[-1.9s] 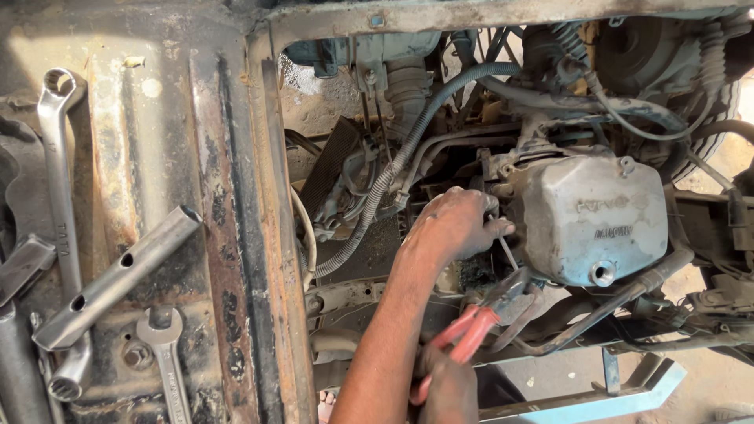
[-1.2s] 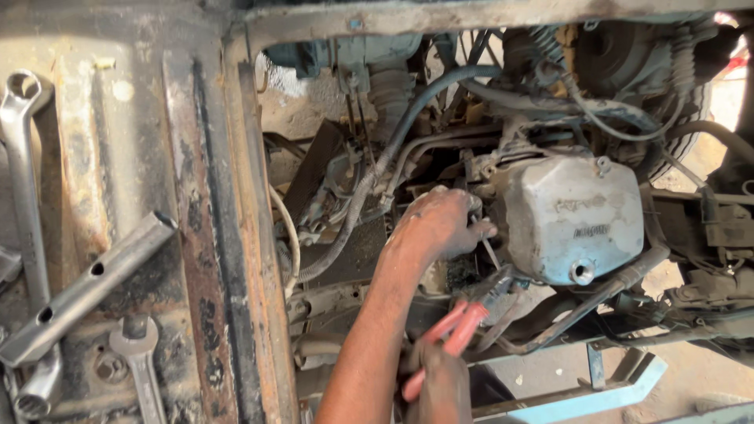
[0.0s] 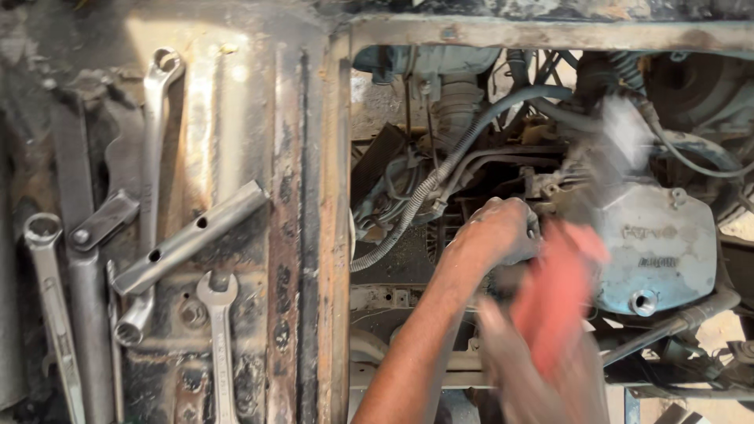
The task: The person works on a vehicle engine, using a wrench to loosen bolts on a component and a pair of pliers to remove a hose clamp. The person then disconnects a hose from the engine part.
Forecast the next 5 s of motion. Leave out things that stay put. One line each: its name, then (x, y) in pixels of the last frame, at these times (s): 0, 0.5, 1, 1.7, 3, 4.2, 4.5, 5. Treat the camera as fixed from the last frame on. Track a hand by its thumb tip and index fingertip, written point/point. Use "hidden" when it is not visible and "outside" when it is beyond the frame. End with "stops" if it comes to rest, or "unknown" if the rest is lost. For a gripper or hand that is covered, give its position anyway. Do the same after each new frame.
red-handled pliers: (575, 250) (230, 50) (241, 43) stops
steel tubular box spanner: (190, 238) (190, 238) (184, 237) (524, 202) hidden (484, 203) (451, 230) (489, 348)
L-shaped metal hex key: (549, 271) (551, 267) (552, 264) (546, 268) (573, 282) hidden hidden hidden
left hand: (543, 255)/(522, 238) (540, 263)/(518, 246) (559, 250)/(531, 244) (559, 272)/(533, 275) (581, 246)/(575, 219) (558, 260)/(551, 259) (543, 272)/(537, 270) (544, 311)/(520, 293)
right hand: (475, 337)/(499, 300) (243, 116)/(261, 29) (213, 258)/(220, 211) (511, 122)/(506, 172) (476, 200)/(502, 197) (460, 182)/(475, 192) (429, 213)/(437, 213) (429, 400)/(435, 396)

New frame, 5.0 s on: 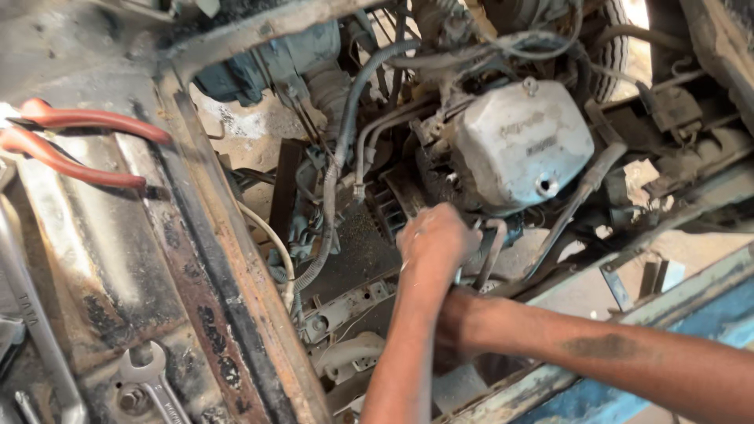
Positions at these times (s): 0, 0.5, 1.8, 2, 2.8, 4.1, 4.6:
steel tubular box spanner: (456, 289) (520, 337) (610, 309) (607, 306) (623, 305) (616, 303) (613, 303)
L-shaped metal hex key: hidden (475, 227) hidden hidden (472, 211) (480, 209) (472, 210)
left hand: (476, 233)/(454, 230) (488, 227)/(485, 233) (483, 212)/(478, 227) (473, 218)/(466, 228) (466, 214)/(466, 206) (476, 211)/(465, 207) (479, 211)/(464, 202)
right hand: (428, 360)/(433, 354) (497, 378)/(508, 368) (556, 326)/(565, 321) (557, 320)/(565, 312) (561, 320)/(581, 325) (552, 320)/(576, 320) (550, 321)/(571, 319)

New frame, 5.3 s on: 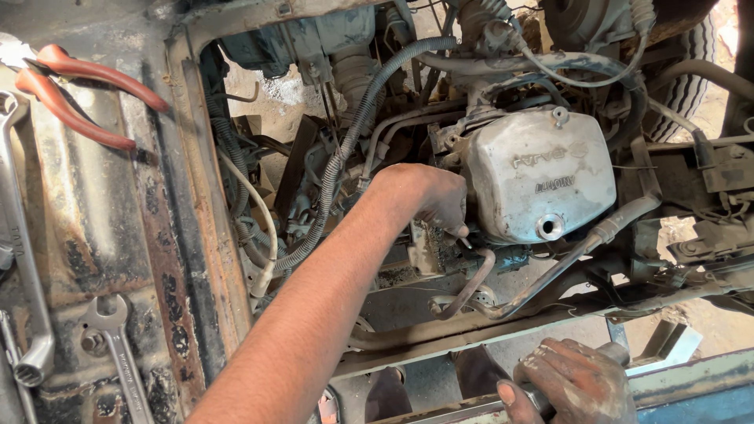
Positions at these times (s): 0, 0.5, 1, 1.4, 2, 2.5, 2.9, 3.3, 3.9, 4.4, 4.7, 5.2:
steel tubular box spanner: (571, 379) (569, 381) (572, 382) (580, 296) (442, 177) (434, 180) (441, 177) (440, 189) (445, 186) (445, 184) (470, 200) (473, 207)
L-shaped metal hex key: (463, 239) (466, 233) (458, 234) (456, 230) hidden hidden hidden hidden (459, 218) hidden hidden hidden
left hand: (459, 238)/(438, 232) (463, 237)/(451, 217) (456, 237)/(435, 213) (456, 233)/(436, 226) (419, 218)/(417, 203) (434, 249)/(430, 240) (469, 238)/(457, 234) (476, 237)/(460, 236) (474, 236)/(446, 234) (480, 228)/(454, 222) (455, 232)/(436, 233) (407, 242)/(399, 246)
right hand: (505, 386)/(526, 379) (500, 385)/(523, 377) (506, 384)/(525, 378) (524, 283)/(535, 287) (437, 215)/(431, 187) (438, 217)/(404, 181) (444, 207)/(446, 195) (449, 218)/(445, 199) (446, 199)/(448, 188) (435, 194)/(439, 184) (413, 213)/(418, 207) (423, 214)/(433, 218)

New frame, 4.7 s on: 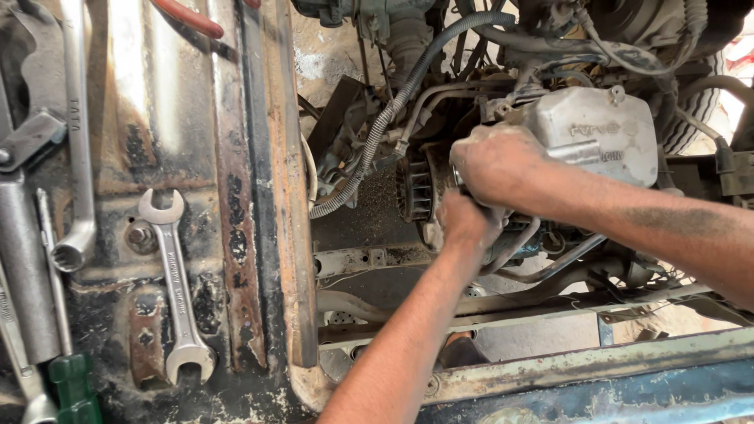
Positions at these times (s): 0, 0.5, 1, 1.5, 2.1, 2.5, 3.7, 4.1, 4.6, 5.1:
steel tubular box spanner: (530, 163) (532, 170) (503, 197) (508, 194) (513, 194) (678, 238) (622, 218) (585, 208) (588, 203) (640, 212)
L-shaped metal hex key: hidden hidden hidden hidden hidden (502, 195) (517, 198) (534, 203) (534, 191) (514, 207)
left hand: (497, 201)/(476, 201) (448, 205)/(439, 208) (486, 177)/(483, 203) (457, 223)/(460, 233) (487, 238)/(492, 240) (502, 209)/(506, 200) (527, 212)/(539, 194) (532, 212)/(534, 198) (528, 216)/(531, 196) (536, 217)/(534, 201)
right hand: (469, 170)/(473, 165) (480, 171)/(486, 178) (480, 238)/(476, 240) (486, 245)/(490, 243) (480, 243)/(476, 247) (621, 213)/(619, 184) (577, 226)/(539, 212) (576, 229)/(566, 205) (552, 216)/(552, 193) (590, 214)/(587, 181)

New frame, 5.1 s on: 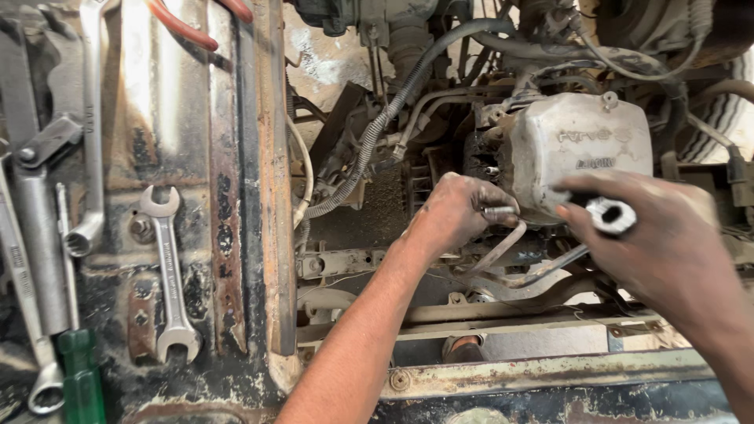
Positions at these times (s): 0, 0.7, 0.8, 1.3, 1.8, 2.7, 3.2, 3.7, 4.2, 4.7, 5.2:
steel tubular box spanner: (610, 218) (625, 308) (640, 315) (598, 315) (576, 307) (569, 312) (560, 314) (607, 294) (637, 261) (622, 242) (588, 246)
L-shaped metal hex key: (496, 211) (569, 308) (577, 300) (558, 278) (533, 251) (520, 255) (514, 257) (510, 266) (511, 265) (518, 262) (520, 268)
left hand: (516, 221)/(516, 205) (600, 336)/(560, 330) (601, 332)/(573, 317) (558, 314)/(538, 324) (555, 309)/(514, 248) (530, 314)/(498, 279) (529, 296)/(527, 313) (515, 301)/(522, 321) (514, 302)/(524, 315) (519, 298)/(527, 310) (523, 298)/(534, 312)
right hand: (563, 219)/(561, 187) (572, 309)/(573, 307) (578, 307)/(568, 310) (556, 286)/(540, 275) (543, 284)/(524, 265) (536, 274)/(522, 265) (528, 269)/(518, 266) (565, 307)/(564, 297) (666, 258)/(661, 259) (620, 260)/(648, 220) (600, 266)/(621, 228)

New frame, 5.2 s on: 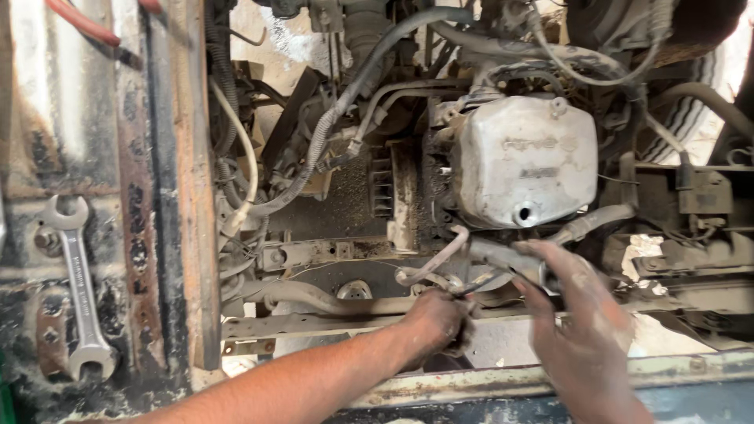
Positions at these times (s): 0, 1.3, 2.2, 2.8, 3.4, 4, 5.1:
steel tubular box spanner: (509, 260) (514, 267) (516, 263) (645, 333) (513, 291) (539, 327) (628, 295)
L-shaped metal hex key: (467, 271) (471, 273) (477, 272) (467, 269) (465, 276) hidden (464, 248)
left hand: (468, 302)/(478, 316) (480, 292)/(485, 321) (486, 293)/(489, 327) (480, 294)/(489, 326) (489, 317)/(474, 330) (468, 326)/(465, 252) (464, 255)/(453, 258)
right hand: (521, 280)/(540, 244) (519, 278)/(547, 248) (517, 272)/(540, 245) (606, 271)/(602, 268) (479, 291)/(467, 284) (486, 291)/(469, 279) (730, 266)/(686, 319)

